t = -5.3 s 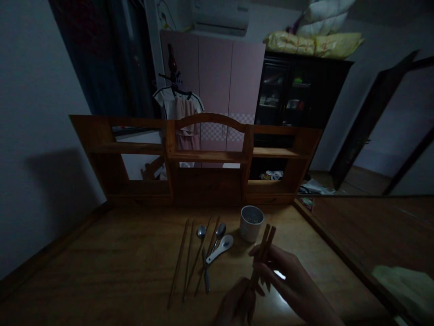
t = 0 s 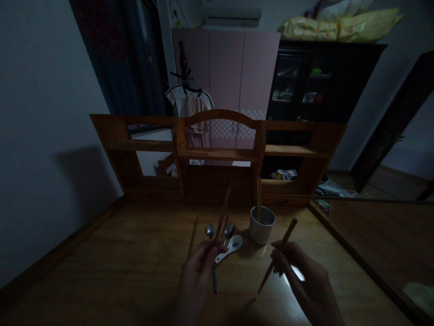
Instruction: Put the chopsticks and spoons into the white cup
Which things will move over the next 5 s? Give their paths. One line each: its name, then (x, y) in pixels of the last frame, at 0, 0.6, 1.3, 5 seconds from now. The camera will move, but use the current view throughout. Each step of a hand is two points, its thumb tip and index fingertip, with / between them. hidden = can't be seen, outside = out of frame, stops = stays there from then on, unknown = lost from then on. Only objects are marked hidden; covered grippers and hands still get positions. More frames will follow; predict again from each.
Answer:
wooden chopstick: (276, 258) (267, 260) (265, 254) (268, 200)
wooden chopstick: (220, 226) (262, 259) (264, 254) (267, 200)
left hand: (217, 247)/(220, 243) (263, 274)/(259, 269) (266, 281)/(265, 276) (206, 285)/(208, 279)
right hand: (278, 257)/(274, 252) (267, 263)/(265, 266) (264, 263)/(267, 272) (269, 258)/(268, 250)

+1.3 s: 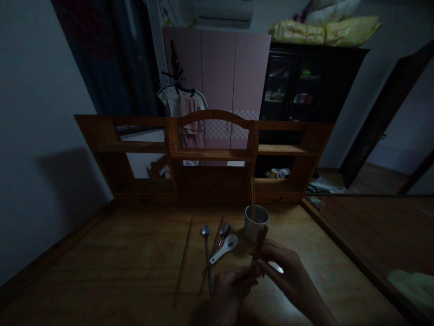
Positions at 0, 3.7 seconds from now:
wooden chopstick: (259, 252) (262, 199)
wooden chopstick: (256, 252) (260, 199)
left hand: (260, 279)/(259, 274) (201, 286)/(203, 280)
right hand: (257, 261)/(261, 269) (263, 256)/(262, 248)

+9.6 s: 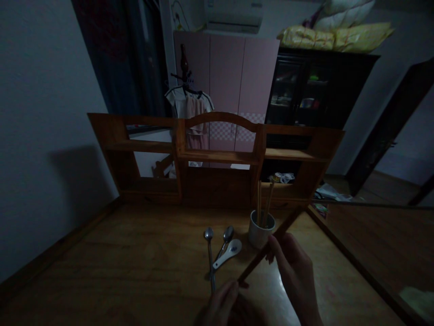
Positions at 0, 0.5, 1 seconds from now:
wooden chopstick: (269, 246) (253, 236) (242, 228)
wooden chopstick: (271, 248) (254, 238) (244, 230)
right hand: (271, 240)/(270, 246) (251, 233)/(251, 229) (240, 229)/(240, 232)

